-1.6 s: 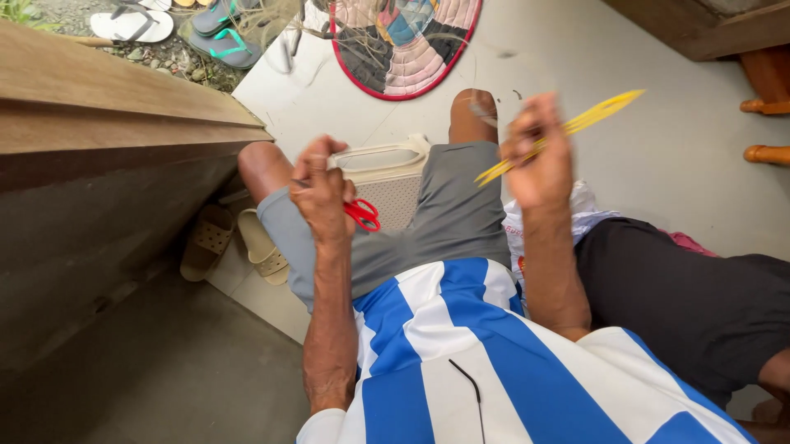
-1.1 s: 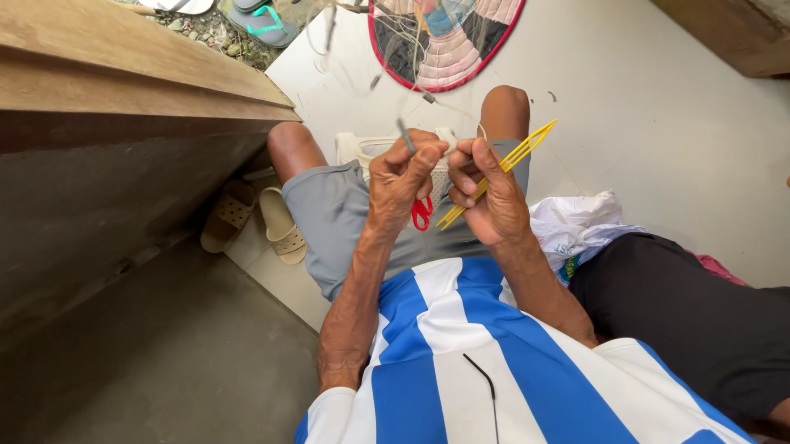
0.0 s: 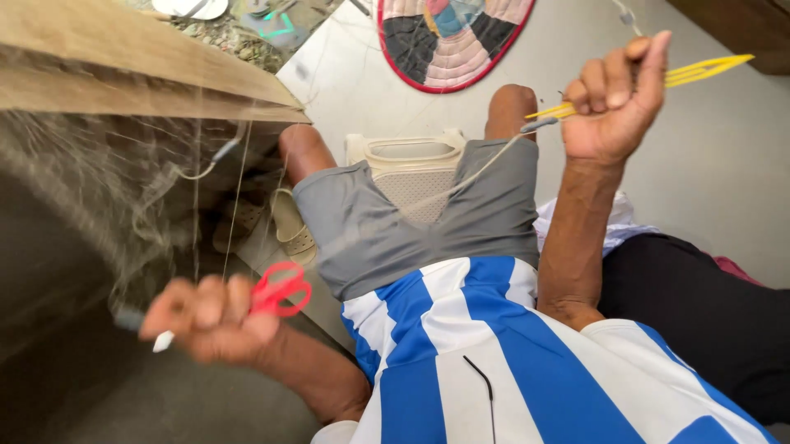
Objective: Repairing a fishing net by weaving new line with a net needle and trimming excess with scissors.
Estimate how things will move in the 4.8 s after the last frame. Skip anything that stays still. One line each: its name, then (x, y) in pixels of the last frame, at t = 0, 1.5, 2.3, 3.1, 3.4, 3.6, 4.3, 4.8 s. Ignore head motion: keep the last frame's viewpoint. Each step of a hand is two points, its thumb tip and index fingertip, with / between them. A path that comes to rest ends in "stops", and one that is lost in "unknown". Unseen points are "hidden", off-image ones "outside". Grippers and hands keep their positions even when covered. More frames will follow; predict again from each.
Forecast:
yellow net needle: (642, 85) (500, 188) (456, 164) (648, 119) (715, 127) (743, 121) (626, 145) (456, 198)
red-handled scissors: (257, 298) (422, 230) (373, 249) (290, 252) (302, 203) (330, 183) (354, 202) (401, 249)
fishing net with weighted line: (185, 203) (454, 60) (370, 72) (287, 150) (385, 106) (418, 105) (412, 92) (390, 120)
left hand: (165, 324)/(153, 329) (447, 163)/(457, 153) (347, 218)/(357, 200) (216, 224)/(227, 206) (239, 158)/(249, 145) (286, 127)/(299, 112) (315, 160)/(332, 156) (382, 189)/(414, 188)
right hand: (669, 42)/(630, 52) (484, 152)/(460, 168) (431, 136)/(407, 145) (666, 73)/(620, 76) (748, 79)/(704, 72) (760, 79)/(727, 111) (644, 101)/(613, 102) (418, 183)/(402, 179)

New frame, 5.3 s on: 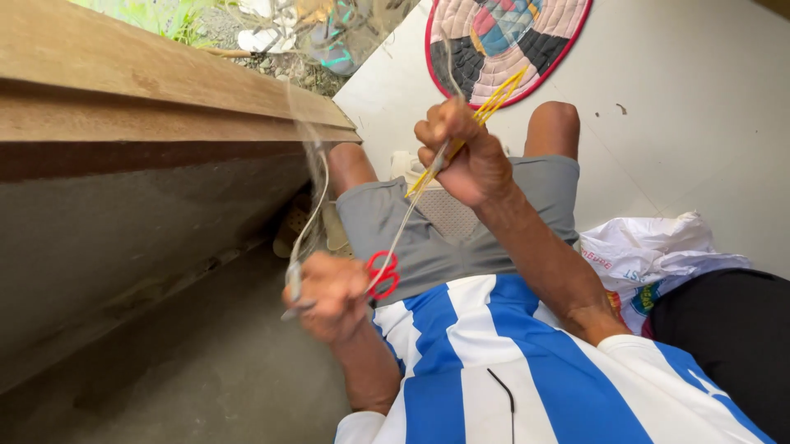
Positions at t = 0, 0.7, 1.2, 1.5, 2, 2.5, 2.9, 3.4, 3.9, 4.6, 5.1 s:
yellow net needle: (472, 126) (781, 114) outside outside (572, 182) (465, 156) (578, 158) (715, 178) (588, 203) (473, 239) (435, 234)
red-handled scissors: (367, 282) (347, 204) (401, 203) (402, 207) (450, 252) (361, 293) (315, 303) (381, 224) (470, 236) (392, 252) (379, 287)
fishing net with weighted line: (346, 160) (415, 124) (490, 114) (490, 114) (471, 123) (332, 201) (299, 202) (458, 96) (506, 119) (414, 144) (321, 159)
left hand: (330, 304)/(352, 309) (304, 163)/(308, 153) (378, 148)/(389, 147) (376, 153)/(388, 152) (480, 177)/(499, 166) (294, 318)/(343, 303) (230, 348)/(271, 320) (333, 171)/(363, 166) (494, 163)/(521, 171) (397, 198)/(399, 186) (371, 248)/(378, 230)
right hand: (451, 115)/(451, 125) outside outside outside (537, 159)/(532, 162) (451, 125)/(447, 135) (553, 134)/(544, 143) (735, 139)/(690, 131) (583, 172)/(551, 173) (440, 228)/(422, 223) (412, 228)/(390, 209)

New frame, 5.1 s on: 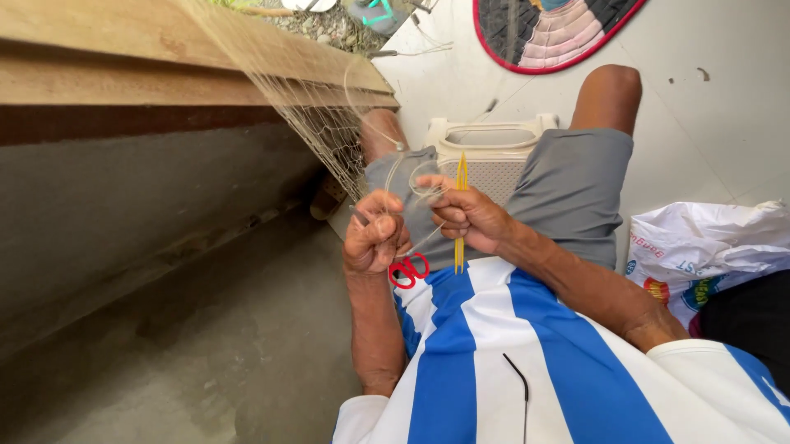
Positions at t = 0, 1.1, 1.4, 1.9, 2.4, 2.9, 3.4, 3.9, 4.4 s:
yellow net needle: (460, 212) (461, 206) (537, 167) outside (727, 192) (572, 169) (728, 237) (605, 155) (595, 116)
red-handled scissors: (397, 263) (345, 296) (366, 298) (410, 178) (324, 216) (309, 210) (298, 272) (381, 163) (356, 158)
fishing net with weighted line: (346, 130) (310, 187) (329, 159) (521, 128) (419, 157) (358, 148) (414, 195) (467, 144) (450, 130)
left hand: (392, 223)/(399, 205) (288, 275)/(283, 270) (299, 255)/(315, 239) (372, 118)/(376, 127) (273, 173)/(281, 184) (269, 170)/(273, 173) (216, 248)/(235, 242) (352, 100)/(361, 99) (322, 99)/(332, 98)
right hand: (436, 205)/(415, 184) (454, 197)/(442, 198) (516, 143)/(513, 151) outside (705, 135)/(732, 191) (592, 156)/(569, 114) (724, 218)/(713, 210) (610, 110)/(602, 111) (598, 70)/(593, 73)

